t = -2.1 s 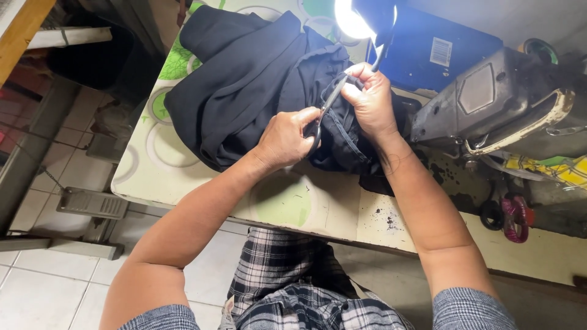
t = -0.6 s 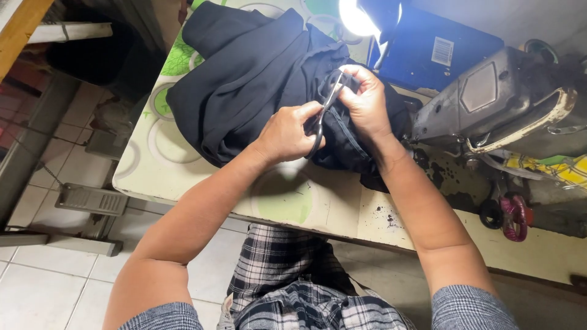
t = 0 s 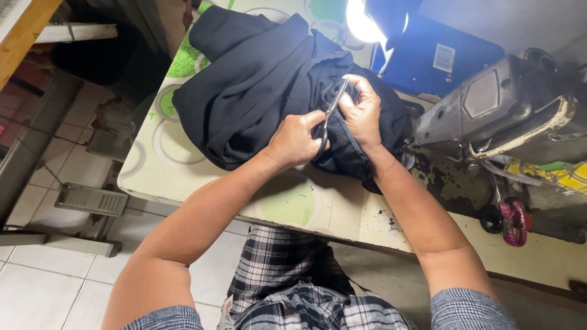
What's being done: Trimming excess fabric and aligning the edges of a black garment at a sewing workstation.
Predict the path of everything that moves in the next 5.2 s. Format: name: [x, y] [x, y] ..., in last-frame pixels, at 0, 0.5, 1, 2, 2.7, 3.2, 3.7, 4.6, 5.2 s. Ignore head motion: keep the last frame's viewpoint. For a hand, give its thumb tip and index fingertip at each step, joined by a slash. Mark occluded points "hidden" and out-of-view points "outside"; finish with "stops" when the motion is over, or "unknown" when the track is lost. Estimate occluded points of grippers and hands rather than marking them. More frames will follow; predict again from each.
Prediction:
black-handled scissors: [328, 113] [315, 91] [282, 61] [297, 65] [325, 106] [290, 64] [281, 60] [310, 58] [329, 108]
left hand: [331, 139]/[326, 131] [324, 121]/[323, 109] [311, 90]/[295, 79] [314, 94]/[306, 80] [327, 135]/[315, 123] [318, 98]/[302, 83] [308, 93]/[295, 81] [331, 88]/[321, 76] [330, 138]/[316, 127]
right hand: [336, 90]/[339, 81] [328, 92]/[332, 80] [317, 111]/[323, 94] [325, 106]/[323, 92] [353, 79]/[357, 65] [315, 108]/[329, 95] [323, 104]/[333, 100] [333, 90]/[346, 80] [350, 80]/[364, 66]

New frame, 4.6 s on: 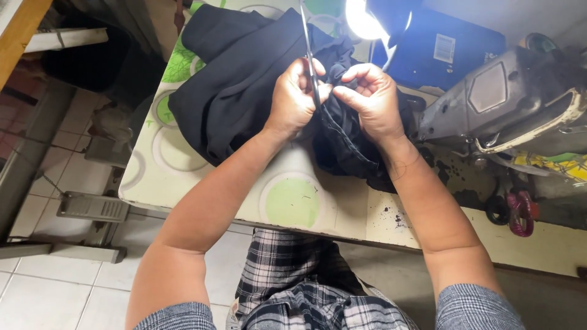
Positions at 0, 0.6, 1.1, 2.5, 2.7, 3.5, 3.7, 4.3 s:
black-handled scissors: [309, 58] [332, 109] [332, 103] [342, 102] [341, 102] [349, 103] [352, 104] [339, 85]
left hand: [332, 88]/[321, 77] [334, 141]/[319, 129] [331, 135]/[316, 127] [328, 129]/[336, 118] [323, 126]/[333, 115] [342, 139]/[343, 131] [354, 140]/[356, 132] [344, 122]/[342, 113]
right hand: [335, 90]/[347, 79] [351, 78]/[365, 63] [349, 76]/[364, 63] [358, 74]/[371, 65] [359, 78]/[372, 72] [362, 75]/[375, 72] [358, 73]/[376, 74] [348, 80]/[361, 63]

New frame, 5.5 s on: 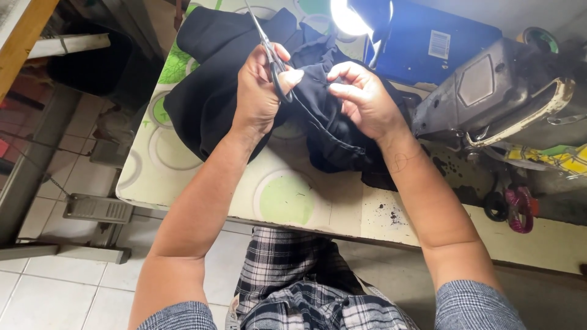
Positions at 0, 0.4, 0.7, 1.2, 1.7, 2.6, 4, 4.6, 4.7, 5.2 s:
black-handled scissors: [267, 44] [268, 41] [278, 47] [283, 50] [271, 44] [328, 97] stops
left hand: [301, 74]/[287, 61] [302, 73]/[286, 63] [315, 79]/[297, 64] [311, 82]/[299, 74] [301, 74]/[288, 67] [330, 128]/[327, 124] [319, 121]/[320, 106] [320, 121]/[319, 107] [320, 124]/[318, 107] [321, 122]/[324, 107]
right hand: [329, 89]/[331, 79] [328, 88]/[330, 87] [332, 83]/[335, 83] [332, 82]/[328, 87] [329, 85]/[328, 87] [349, 66]/[348, 65] [344, 71]/[347, 67] [342, 77]/[339, 77] [340, 77]/[338, 78] [342, 79]/[344, 77]

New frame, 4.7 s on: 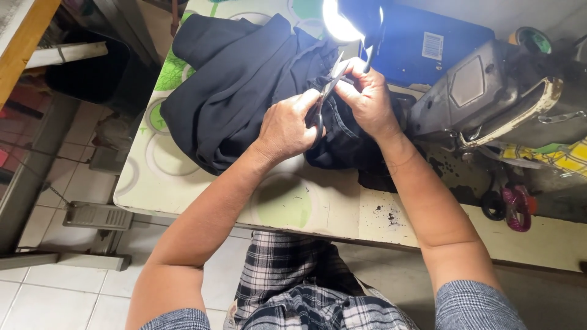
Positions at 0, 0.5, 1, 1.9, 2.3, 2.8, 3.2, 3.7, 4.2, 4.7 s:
black-handled scissors: [323, 96] [324, 96] [280, 82] [275, 173] stops
left hand: [316, 126]/[313, 110] [316, 124]/[319, 109] [296, 123]/[274, 90] [303, 143]/[297, 137] [332, 112]/[314, 104] [328, 110]/[311, 104] [325, 103]/[312, 103] [328, 89]/[325, 86] [326, 97]/[327, 93] [324, 95]/[326, 96]
right hand: [333, 80]/[332, 80] [336, 81]/[338, 79] [330, 90]/[346, 74] [361, 102]/[352, 88] [361, 78]/[357, 82] [342, 97]/[339, 86] [352, 91]/[342, 77] [341, 94]/[333, 88] [333, 96]/[330, 86] [336, 94]/[330, 88]

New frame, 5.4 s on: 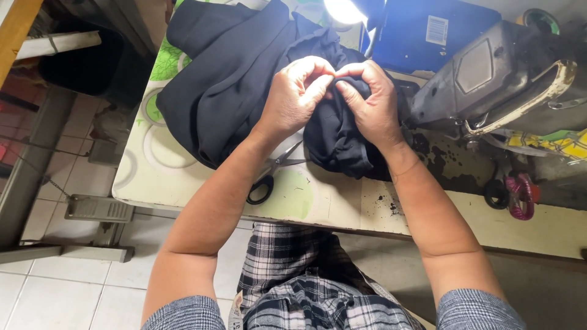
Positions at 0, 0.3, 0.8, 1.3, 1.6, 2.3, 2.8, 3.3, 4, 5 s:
black-handled scissors: [276, 162] [276, 162] [276, 162] [276, 162] [276, 162] [272, 168] [277, 131] [311, 105] stops
black garment: [271, 72] [272, 72] [273, 71] [272, 72] [272, 72] [274, 79] [274, 77] [275, 77] [273, 77] [267, 92]
left hand: [329, 78]/[332, 80] [332, 78]/[334, 82] [331, 84]/[332, 83] [330, 88]/[330, 92] [315, 96]/[311, 91] [249, 178]/[253, 169] [292, 160]/[280, 135] [298, 136]/[305, 106] [298, 126]/[301, 115] [289, 128]/[300, 117]
right hand: [339, 81]/[338, 77] [338, 84]/[341, 81] [339, 85]/[339, 85] [337, 92]/[337, 90] [332, 93]/[332, 93] [337, 82]/[338, 81] [336, 82]/[337, 80] [331, 90]/[334, 88] stops

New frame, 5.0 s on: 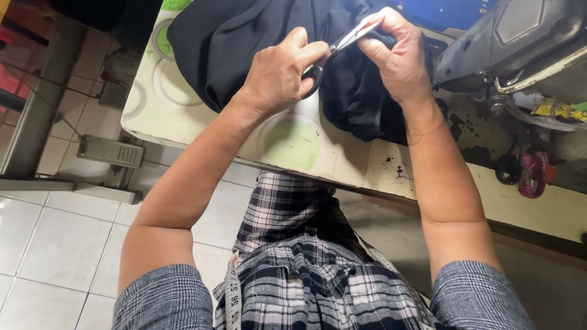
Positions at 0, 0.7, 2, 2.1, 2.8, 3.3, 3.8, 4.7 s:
black-handled scissors: [332, 50] [331, 51] [276, 110] stops
black garment: [286, 27] [288, 25] [289, 25] [291, 18] [287, 13] [283, 15] [284, 8] [287, 7]
left hand: [305, 75]/[318, 62] [304, 80]/[322, 61] [311, 90]/[299, 93] [344, 50]/[327, 63] [337, 22]/[318, 20] [342, 30]/[325, 15] [341, 23]/[323, 14] [342, 31]/[333, 36]
right hand: [357, 33]/[358, 34] [355, 36]/[357, 36] [352, 56]/[372, 30] [355, 53]/[368, 21] [358, 29]/[371, 5] [357, 34]/[363, 8] [357, 31]/[378, 5] [345, 46]/[366, 7]

